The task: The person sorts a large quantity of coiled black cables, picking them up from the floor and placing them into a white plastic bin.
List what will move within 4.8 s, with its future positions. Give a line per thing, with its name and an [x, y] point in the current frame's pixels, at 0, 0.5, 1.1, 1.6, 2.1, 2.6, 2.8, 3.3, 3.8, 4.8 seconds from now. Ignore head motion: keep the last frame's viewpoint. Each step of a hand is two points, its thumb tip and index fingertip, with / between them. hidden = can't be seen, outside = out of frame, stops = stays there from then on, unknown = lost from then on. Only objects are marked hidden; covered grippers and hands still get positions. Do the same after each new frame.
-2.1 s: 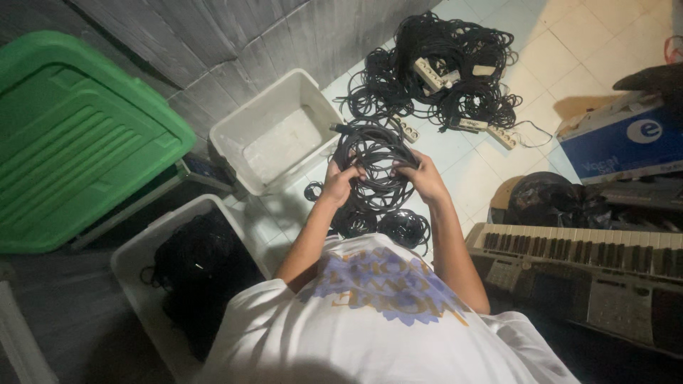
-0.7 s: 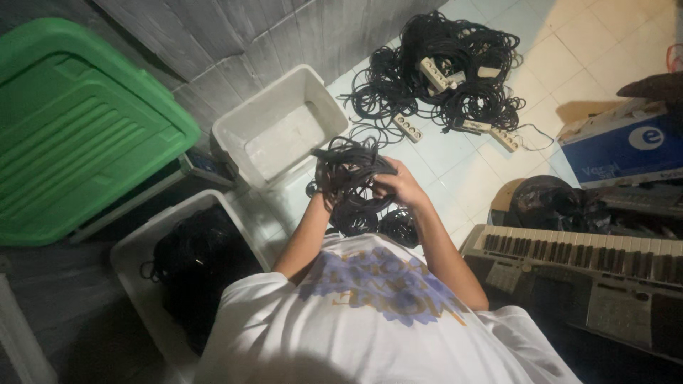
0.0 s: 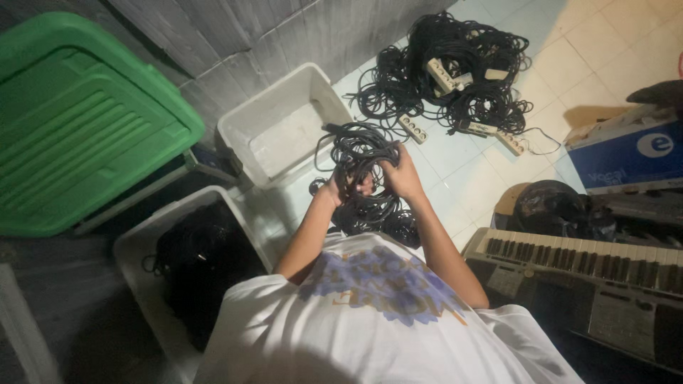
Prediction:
loosely coiled black cable bundle: [363, 165] [369, 171] [366, 182] [358, 176] [368, 178] [385, 205] [377, 214] [314, 242] [241, 264] [163, 222]
left hand: [356, 157]/[365, 177] [331, 163]/[335, 162] [352, 170]/[360, 166] [341, 164]/[343, 169] [351, 169]/[354, 171] [358, 186]/[362, 192] [351, 197]/[361, 202] [285, 231]/[290, 235] [220, 264]/[225, 257] [143, 232]/[139, 234]
right hand: [381, 160]/[389, 147] [386, 166]/[384, 157] [380, 173]/[377, 161] [370, 173]/[401, 138] [380, 173]/[388, 145] [394, 192]/[386, 184] [385, 199]/[379, 193] [321, 218]/[310, 209] [231, 229]/[223, 230] [156, 196]/[156, 196]

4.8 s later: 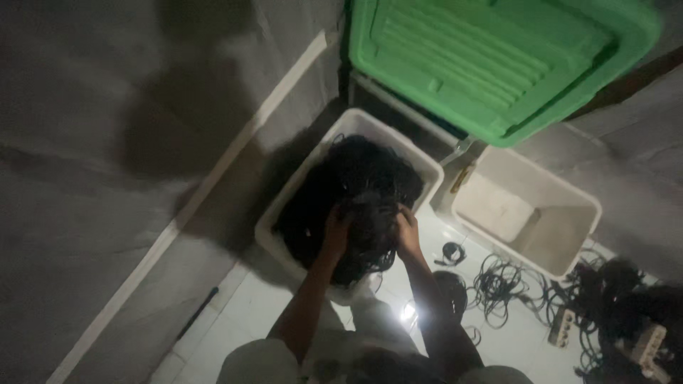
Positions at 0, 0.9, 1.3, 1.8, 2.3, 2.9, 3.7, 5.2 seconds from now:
left hand: [351, 215]/[343, 203] [376, 222]/[365, 200] [374, 228]/[368, 210] [371, 240]/[368, 228] [375, 248]/[369, 230] [374, 255]/[371, 236] [368, 253]/[366, 241] [393, 272]/[402, 257]
right hand: [398, 213]/[393, 205] [389, 218]/[398, 216] [376, 228]/[393, 221] [380, 230]/[394, 227] [375, 239]/[390, 234] [380, 241]/[390, 238] [372, 256]/[390, 253] [400, 284]/[422, 276]

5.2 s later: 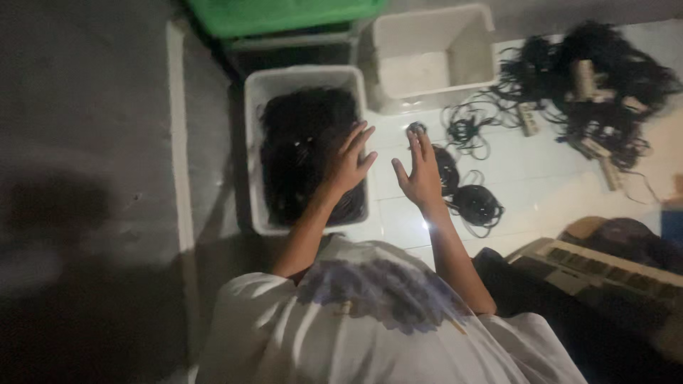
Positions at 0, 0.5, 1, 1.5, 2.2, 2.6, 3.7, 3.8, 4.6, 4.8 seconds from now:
black cable coil with connectors: [447, 171] [447, 171] [447, 171] [447, 171] [447, 171] [447, 171] [447, 171] [447, 171] [465, 129] [464, 132]
left hand: [377, 153]/[373, 128] [447, 118]/[455, 87] [506, 128]/[518, 98] [532, 80]/[547, 53] [563, 27]/outside [587, 10]/outside [549, 60]/[551, 48] [535, 70]/[537, 59] [488, 123]/[477, 112] [491, 122]/[475, 113]
right hand: [394, 161]/[410, 131] [479, 127]/[513, 99] [535, 138]/[567, 117] [572, 85]/[602, 66] [593, 37]/[625, 18] [614, 17]/outside [556, 67]/[564, 58] [542, 78]/[545, 73] [501, 111]/[503, 106] [497, 114]/[499, 109]

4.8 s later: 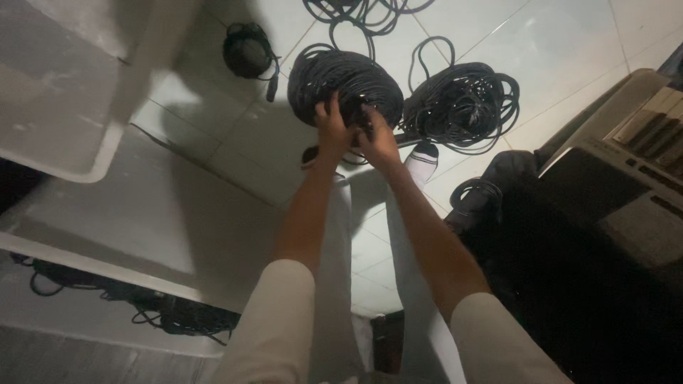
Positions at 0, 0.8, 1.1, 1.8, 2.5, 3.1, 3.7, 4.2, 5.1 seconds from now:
black cable coil with connectors: [346, 91] [352, 110] [357, 148] hidden hidden hidden hidden hidden hidden
left hand: [366, 122]/[333, 92] [361, 145]/[354, 147] [367, 215]/[357, 189] unknown
right hand: [360, 130]/[366, 104] [363, 138]/[375, 123] [345, 187]/[349, 182] unknown

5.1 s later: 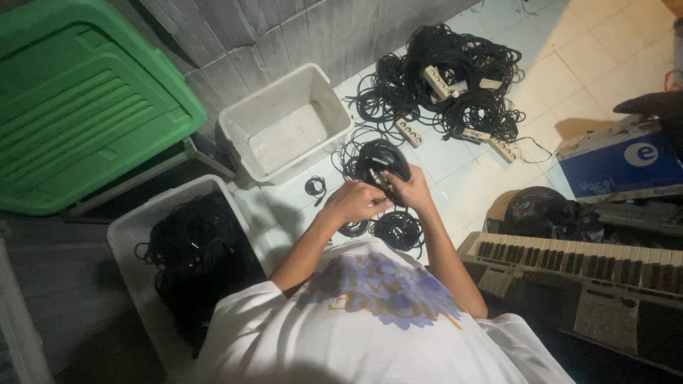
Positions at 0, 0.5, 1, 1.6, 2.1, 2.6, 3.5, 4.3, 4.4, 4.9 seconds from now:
black cable coil with connectors: [382, 171] [372, 195] [382, 176] [373, 164] [373, 171] [361, 186] [282, 228] [174, 265] [167, 266] [152, 253]
left hand: [391, 205]/[376, 204] [387, 200]/[381, 190] [370, 167]/[366, 148] [330, 184]/[358, 169] [356, 185]/[357, 179] [335, 187]/[341, 193] [258, 234]/[265, 236] [143, 291]/[162, 279] [136, 291]/[154, 279] [141, 275]/[148, 271]
right hand: [386, 174]/[387, 172] [385, 211]/[382, 202] [390, 179]/[393, 182] [392, 158]/[385, 158] [379, 174]/[378, 166] [386, 167]/[383, 178] [285, 213]/[290, 216] [171, 253]/[178, 257] [162, 253]/[169, 259] [137, 241]/[144, 246]

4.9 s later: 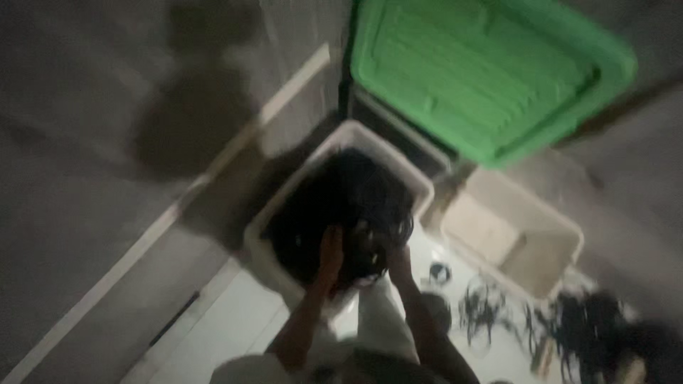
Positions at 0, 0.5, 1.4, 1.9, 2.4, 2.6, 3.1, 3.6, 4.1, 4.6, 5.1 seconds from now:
black cable coil with connectors: [368, 243] [361, 186] [347, 165] [351, 183] hidden hidden hidden hidden hidden hidden hidden
left hand: [337, 232]/[335, 228] [335, 177]/[331, 177] [345, 162]/[337, 154] [350, 198]/[345, 187] [352, 195]/[345, 179] [351, 196]/[343, 178] [361, 235]/[352, 214] [372, 284]/[366, 259] [399, 339]/[404, 315] outside outside
right hand: [387, 240]/[379, 241] [367, 171]/[373, 166] [350, 173]/[355, 166] [356, 189]/[360, 179] [359, 177]/[360, 163] [364, 170]/[363, 154] [380, 226]/[388, 195] [396, 274]/[407, 249] [427, 342]/[446, 317] outside outside

